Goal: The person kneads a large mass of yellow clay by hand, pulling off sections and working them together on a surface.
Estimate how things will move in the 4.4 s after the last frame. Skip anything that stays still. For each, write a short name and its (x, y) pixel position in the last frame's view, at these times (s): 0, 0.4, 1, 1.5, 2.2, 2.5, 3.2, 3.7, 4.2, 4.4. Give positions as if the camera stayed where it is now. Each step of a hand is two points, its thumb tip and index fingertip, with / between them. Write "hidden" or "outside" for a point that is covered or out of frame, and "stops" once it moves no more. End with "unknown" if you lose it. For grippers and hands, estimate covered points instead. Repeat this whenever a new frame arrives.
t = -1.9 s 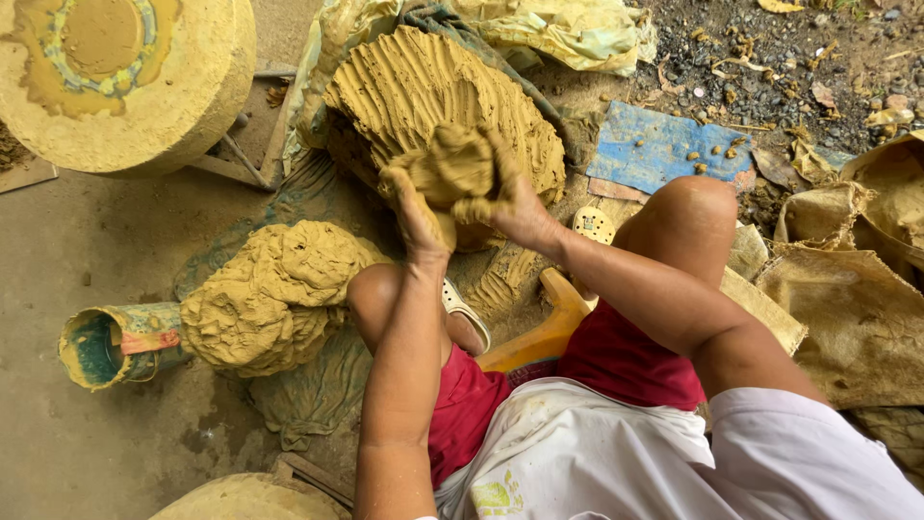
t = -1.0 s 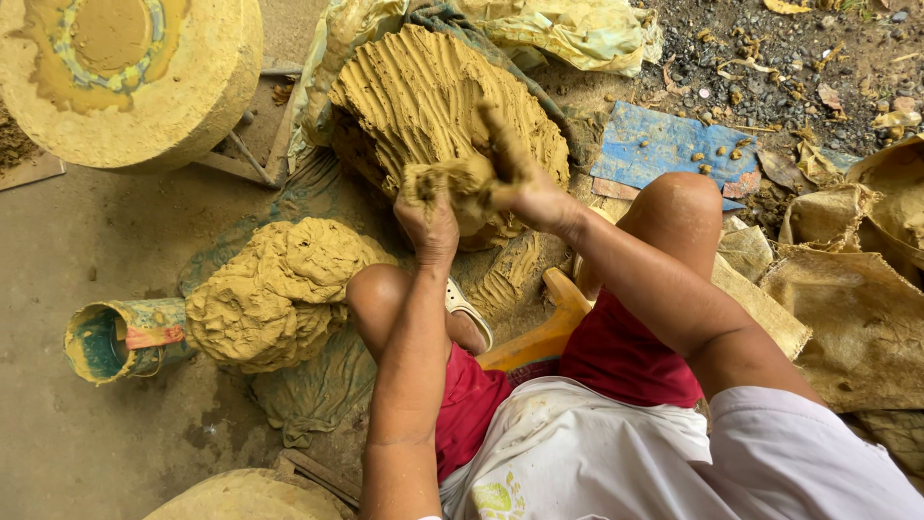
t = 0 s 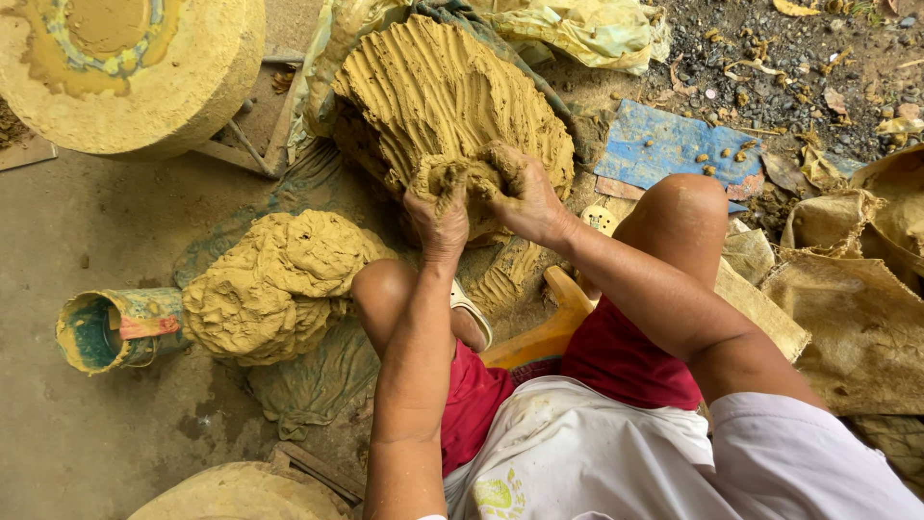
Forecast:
lump of yellow clay: (459, 182) (466, 191) (485, 181) (459, 184) (474, 183) (449, 188) (484, 184) (450, 188) (490, 171) (497, 181)
left hand: (464, 177)/(429, 168) (432, 176)/(408, 159) (494, 198)/(470, 158) (419, 172)/(420, 160) (481, 185)/(472, 175) (405, 162)/(421, 169) (447, 188)/(470, 178) (404, 181)/(399, 161) (427, 190)/(440, 173) (429, 189)/(430, 149)
right hand: (484, 193)/(485, 140) (476, 208)/(473, 158) (488, 224)/(484, 156) (460, 240)/(468, 141) (498, 209)/(503, 143) (476, 222)/(498, 98) (493, 185)/(489, 166) (467, 247)/(479, 116) (503, 162)/(512, 129) (526, 178)/(500, 157)

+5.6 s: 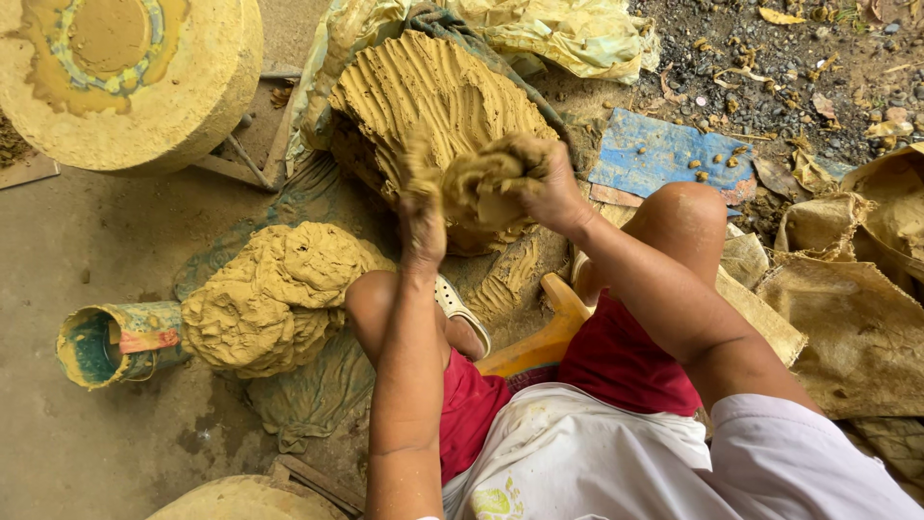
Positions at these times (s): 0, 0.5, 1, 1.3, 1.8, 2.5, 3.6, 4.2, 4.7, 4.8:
lump of yellow clay: (484, 188) (447, 200) (469, 186) (480, 157) (485, 153) (261, 289) stops
lump of yellow clay: hidden hidden hidden hidden hidden hidden hidden (517, 217) (510, 267) (495, 216)
left hand: (424, 197)/(419, 140) (423, 173)/(427, 171) (416, 198)/(413, 151) (487, 187)/(430, 158) (460, 178)/(405, 147) (303, 323)/(277, 288) (413, 165)/(398, 152) (385, 171)/(373, 155) (408, 164)/(397, 145) (405, 153)/(404, 141)
right hand: (495, 181)/(487, 159) (466, 243)/(458, 132) (485, 168)/(476, 147) (498, 166)/(520, 132) (503, 184)/(529, 127) (553, 149)/(549, 116) (495, 161)/(489, 133) (507, 213)/(521, 199) (498, 247)/(525, 229) (490, 231)/(493, 213)

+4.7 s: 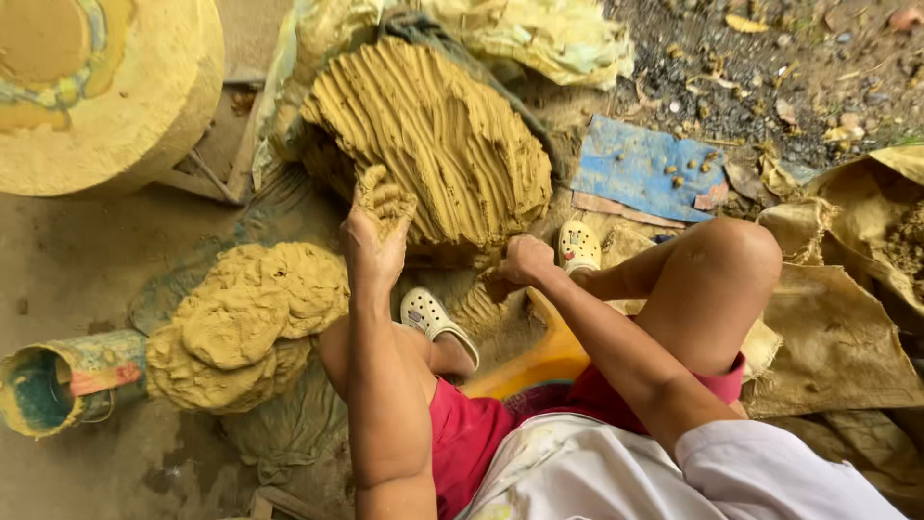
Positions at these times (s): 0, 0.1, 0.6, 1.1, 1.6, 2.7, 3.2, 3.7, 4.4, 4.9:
lump of yellow clay: (498, 280) (487, 231) (432, 196) (429, 185) (446, 206) (452, 222) (440, 195) (455, 202) (435, 202) (470, 185)
left hand: (398, 182)/(383, 159) (395, 171)/(391, 155) (444, 212)/(411, 200) (357, 215)/(354, 177) (446, 198)/(437, 200) (425, 185)/(426, 196) (386, 208)/(390, 182) (445, 212)/(434, 195) (379, 201)/(381, 178) (442, 223)/(382, 152)
right hand: (486, 260)/(513, 240) (483, 248)/(483, 228) (464, 225)/(449, 195) (466, 189)/(465, 119) (471, 201)/(475, 126) (502, 220)/(493, 112) (457, 220)/(466, 158) (483, 211)/(493, 165) (450, 212)/(452, 151) (474, 176)/(472, 153)

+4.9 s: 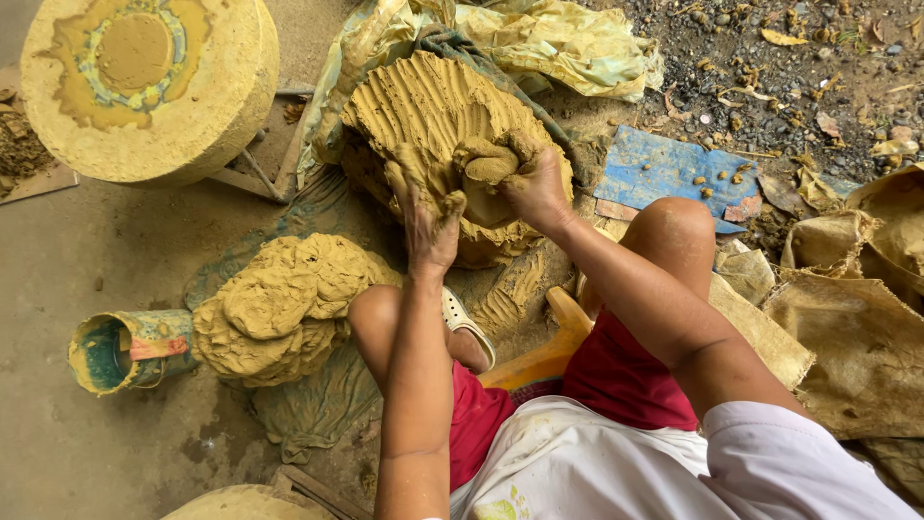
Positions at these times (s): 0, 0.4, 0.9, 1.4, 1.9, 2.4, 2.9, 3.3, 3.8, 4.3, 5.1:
lump of yellow clay: (488, 181) (482, 202) (455, 196) (473, 204) (437, 197) (446, 200) (425, 206) (429, 207) (422, 206) (433, 211) (422, 209)
left hand: (455, 203)/(412, 149) (469, 199)/(462, 188) (422, 193)/(426, 179) (433, 202)/(445, 178) (379, 204)/(397, 181) (386, 200)/(413, 169) (357, 196)/(393, 168) (367, 195)/(402, 170) (358, 197)/(395, 171) (371, 193)/(402, 170) (353, 196)/(386, 168)
right hand: (491, 172)/(491, 152) (495, 196)/(487, 99) (467, 216)/(478, 147) (496, 203)/(509, 162) (462, 248)/(464, 135) (473, 238)/(474, 156) (476, 235)/(456, 202) (474, 238)/(459, 219) (477, 239)/(452, 222) (480, 253)/(468, 218) (516, 189)/(510, 188)

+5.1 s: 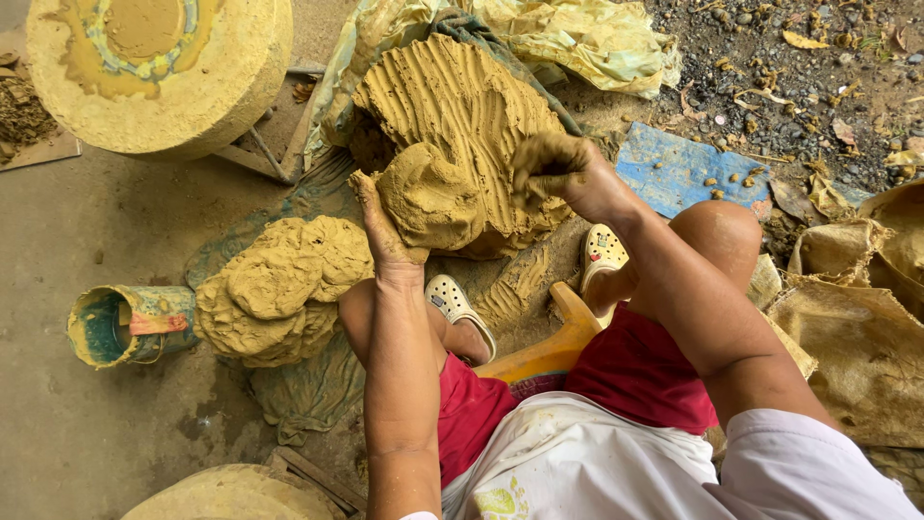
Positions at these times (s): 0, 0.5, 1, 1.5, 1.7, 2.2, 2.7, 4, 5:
lump of yellow clay: (430, 198) (442, 205) (485, 175) (478, 192) (479, 210) (471, 184) (488, 194) (491, 198) (441, 210)
left hand: (360, 182)/(395, 155) (373, 184)/(408, 156) (412, 212)/(407, 146) (477, 192)/(469, 187) (441, 170)/(448, 188) (416, 191)/(425, 163) (470, 205)/(452, 169) (436, 214)/(425, 149) (426, 190)/(418, 181)
right hand: (528, 182)/(522, 181) (546, 145)/(582, 70) (511, 204)/(536, 133) (488, 212)/(485, 161) (501, 209)/(506, 109) (476, 216)/(489, 149) (513, 181)/(527, 154) (509, 190)/(530, 143) (495, 233)/(479, 215)

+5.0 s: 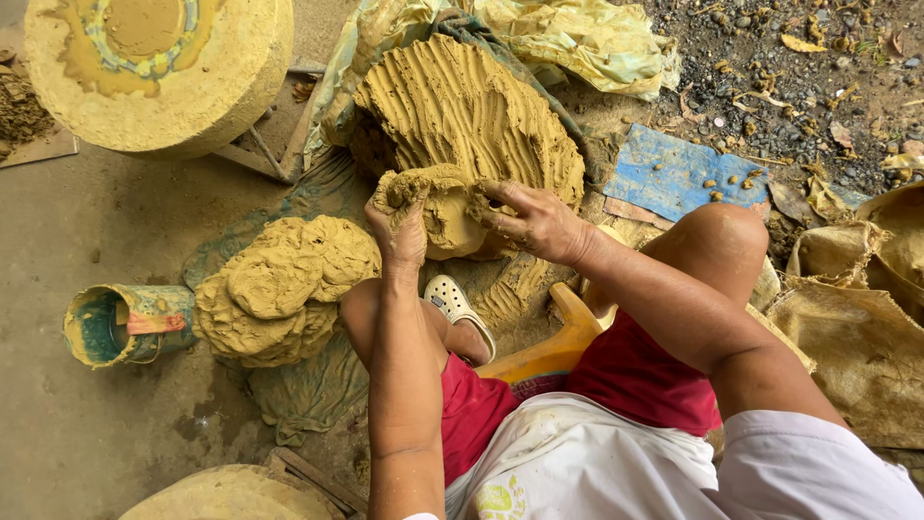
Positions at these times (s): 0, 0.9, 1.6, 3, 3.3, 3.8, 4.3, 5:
lump of yellow clay: (439, 208) (417, 204) (463, 187) (486, 179) (480, 180) (495, 164) (490, 172) (459, 197)
left hand: (424, 187)/(416, 179) (402, 190)/(385, 180) (417, 188)/(433, 168) (412, 186)/(441, 174) (458, 200)/(452, 164) (427, 190)/(403, 143) (466, 178)/(435, 166) (429, 188)/(425, 168)
right hand: (493, 231)/(477, 213) (557, 218)/(529, 213) (471, 204)/(481, 155) (486, 185)/(498, 148) (506, 188)/(540, 149) (517, 158)/(534, 138) (513, 173)/(548, 143) (496, 196)/(526, 100)

